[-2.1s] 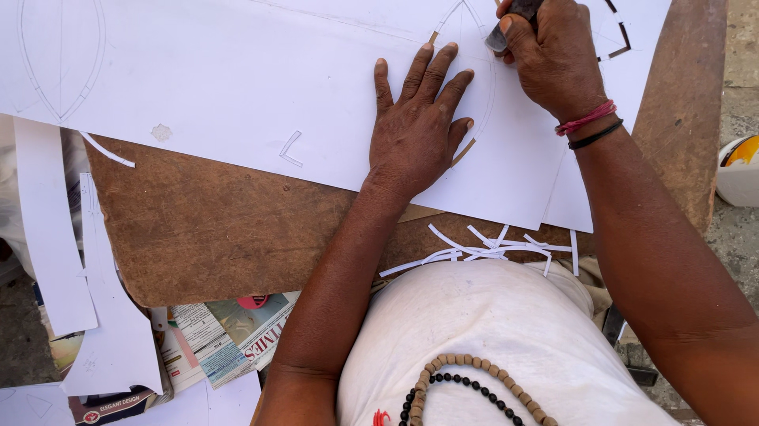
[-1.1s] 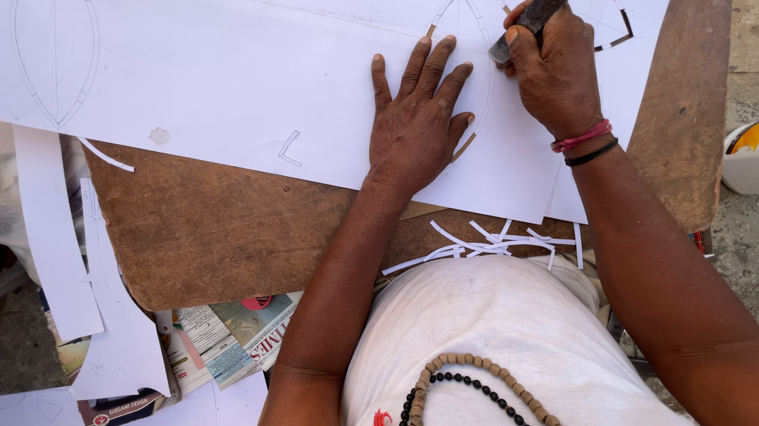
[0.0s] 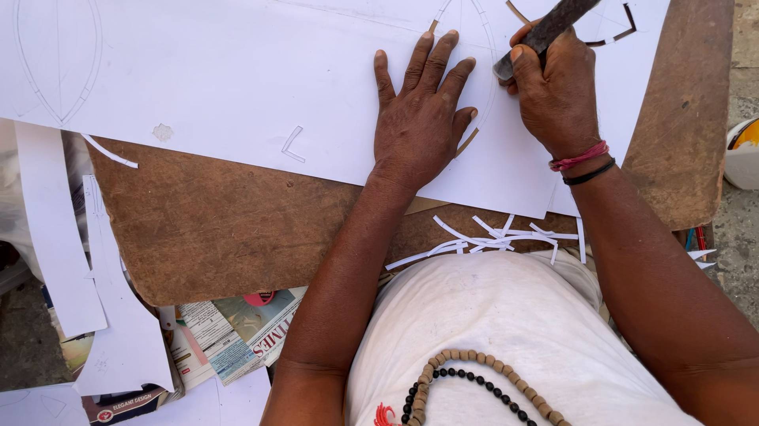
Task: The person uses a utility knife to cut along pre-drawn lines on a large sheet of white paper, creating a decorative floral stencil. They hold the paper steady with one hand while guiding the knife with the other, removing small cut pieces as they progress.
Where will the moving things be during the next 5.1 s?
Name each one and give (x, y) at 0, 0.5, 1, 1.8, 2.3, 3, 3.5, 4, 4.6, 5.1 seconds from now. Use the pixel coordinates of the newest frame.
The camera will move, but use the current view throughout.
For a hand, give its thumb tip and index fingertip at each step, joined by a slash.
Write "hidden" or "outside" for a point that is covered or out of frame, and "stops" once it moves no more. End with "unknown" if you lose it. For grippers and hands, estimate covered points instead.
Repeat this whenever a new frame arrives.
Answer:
flat metal cutting knife: (548, 30) (560, 44) (560, 65) (554, 83) (582, 71) outside outside (542, 5) (551, 15) (560, 29)
left hand: (473, 113)/(468, 61) (472, 114)/(466, 63) (472, 112)/(465, 62) (473, 113)/(467, 61) (475, 108)/(469, 56) (486, 121)/(471, 61) stops
right hand: (519, 44)/(514, 45) (518, 64)/(514, 63) (515, 84)/(511, 83) (510, 101)/(507, 99) (532, 80)/(528, 74) outside outside/(514, 3) (519, 17)/(517, 16) (524, 33)/(520, 32) (525, 50)/(522, 50)

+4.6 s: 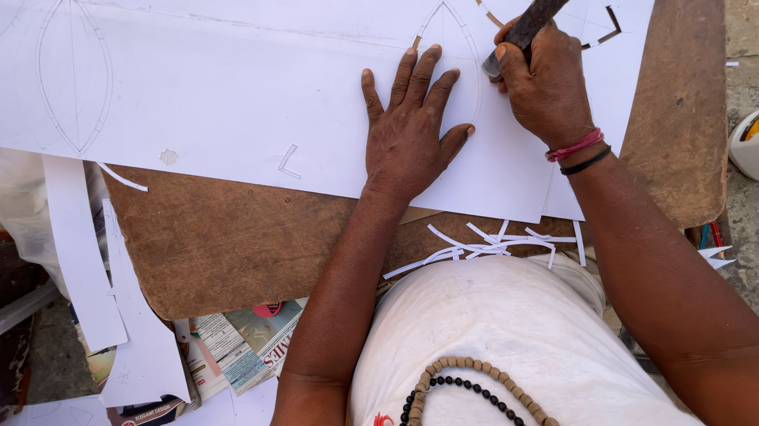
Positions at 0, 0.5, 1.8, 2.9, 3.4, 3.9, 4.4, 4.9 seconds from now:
flat metal cutting knife: (527, 25) (536, 38) (538, 93) (581, 31) outside outside (531, 11) outside
right hand: (502, 44)/(499, 42) (503, 60)/(501, 59) (494, 110)/(495, 109) (529, 51)/(524, 52) (502, 1)/(499, 5) (497, 10)/(496, 21) (503, 46)/(501, 54) (498, 2)/(494, 10)

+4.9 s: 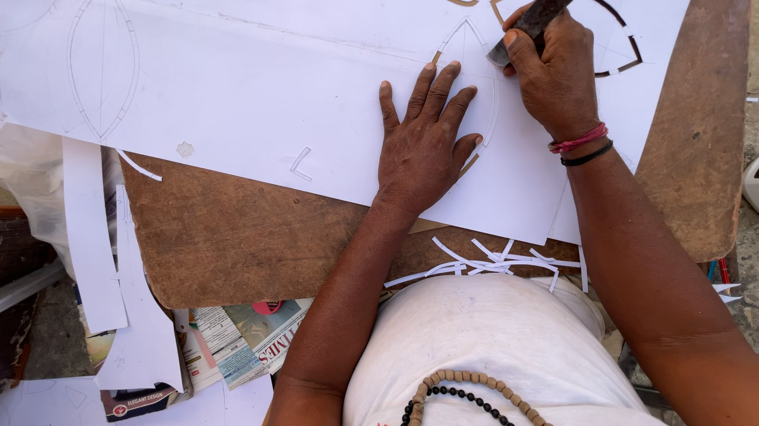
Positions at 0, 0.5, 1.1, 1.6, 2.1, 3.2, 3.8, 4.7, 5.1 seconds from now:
flat metal cutting knife: (531, 22) (519, 24) (540, 13) (518, 21) (478, 34) (558, 40) (588, 34) (492, 9) (478, 12)
thin curved paper strip: hidden hidden hidden hidden hidden (489, 106) (488, 202) stops
left hand: (479, 140)/(470, 92) (479, 140)/(471, 91) (482, 138)/(474, 89) (482, 140)/(472, 91) (480, 142)/(471, 94) (475, 125)/(477, 75) (489, 135)/(489, 93) (486, 118)/(469, 64) (486, 121)/(467, 66)
right hand: (515, 30)/(510, 36) (510, 32)/(510, 43) (514, 33)/(508, 35) (506, 47)/(498, 47) (485, 54)/(479, 48) (520, 64)/(516, 67) (539, 51)/(537, 48) outside/(488, 3) outside/(482, 8)

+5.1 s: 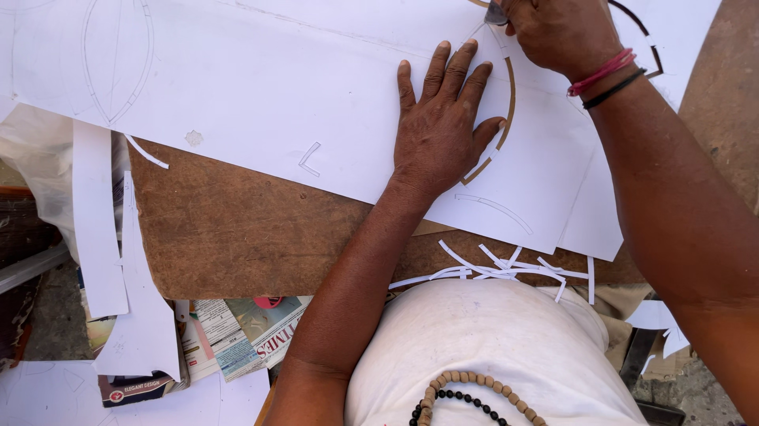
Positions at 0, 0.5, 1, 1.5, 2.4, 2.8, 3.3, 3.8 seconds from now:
flat metal cutting knife: (497, 12) (502, 18) (519, 17) (536, 2) (500, 6) (509, 10) (525, 12) (552, 0)
right hand: outside/(501, 8) outside/(501, 5) (508, 11)/(510, 15) (520, 6)/(521, 9) outside outside (517, 11)/(519, 13) (531, 14)/(530, 15)

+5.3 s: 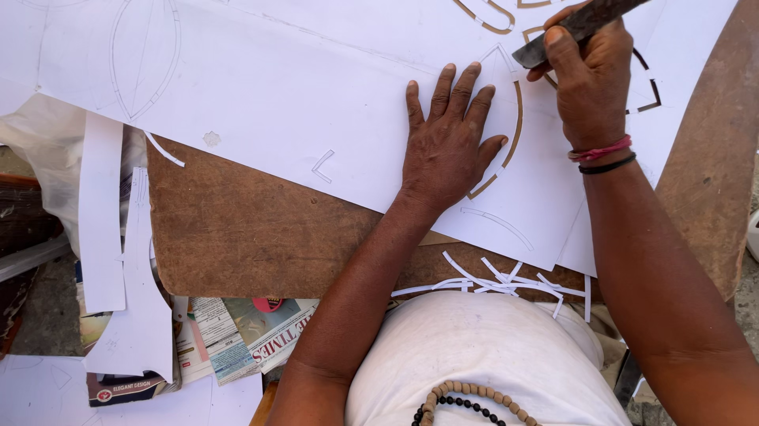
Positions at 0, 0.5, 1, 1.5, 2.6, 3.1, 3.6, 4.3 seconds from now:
flat metal cutting knife: (579, 26) (750, 19) outside outside outside (731, 249) (542, 30) (523, 35)
large white floral stencil sheet: (365, 86) (372, 80) (390, 53) (408, 36) (573, 79) (534, 107) (529, 123) (529, 123)
left hand: (502, 142)/(486, 89) (479, 161)/(461, 109) (476, 168)/(460, 117) (483, 164)/(467, 112) (471, 115)/(441, 66) (476, 133)/(449, 77) (485, 134)/(457, 81) (484, 134)/(457, 83)
right hand: (557, 23)/(552, 25) outside outside outside outside/(755, 228) (715, 241)/(698, 242) (501, 48)/(503, 50) (495, 56)/(493, 53)

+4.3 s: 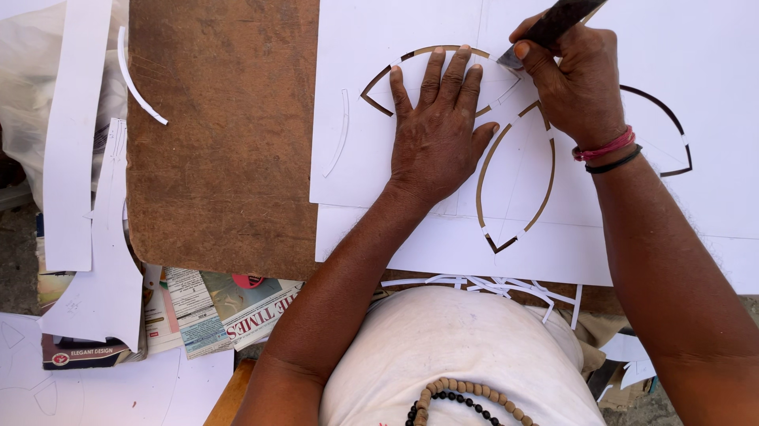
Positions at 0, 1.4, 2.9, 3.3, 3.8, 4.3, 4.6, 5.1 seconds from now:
flat metal cutting knife: (553, 24) (553, 31) (538, 27) (548, 34) (560, 20) (560, 19) (551, 25) (533, 33)
left hand: (494, 127)/(474, 68) (498, 133)/(485, 79) (496, 134)/(483, 79) stops
right hand: (519, 43)/(517, 39) (533, 54)/(536, 54) (521, 47)/(527, 39) (534, 54)/(535, 53) (539, 53)/(543, 53) (533, 27)/(529, 20) (531, 28)/(529, 12) (521, 28)/(515, 28)

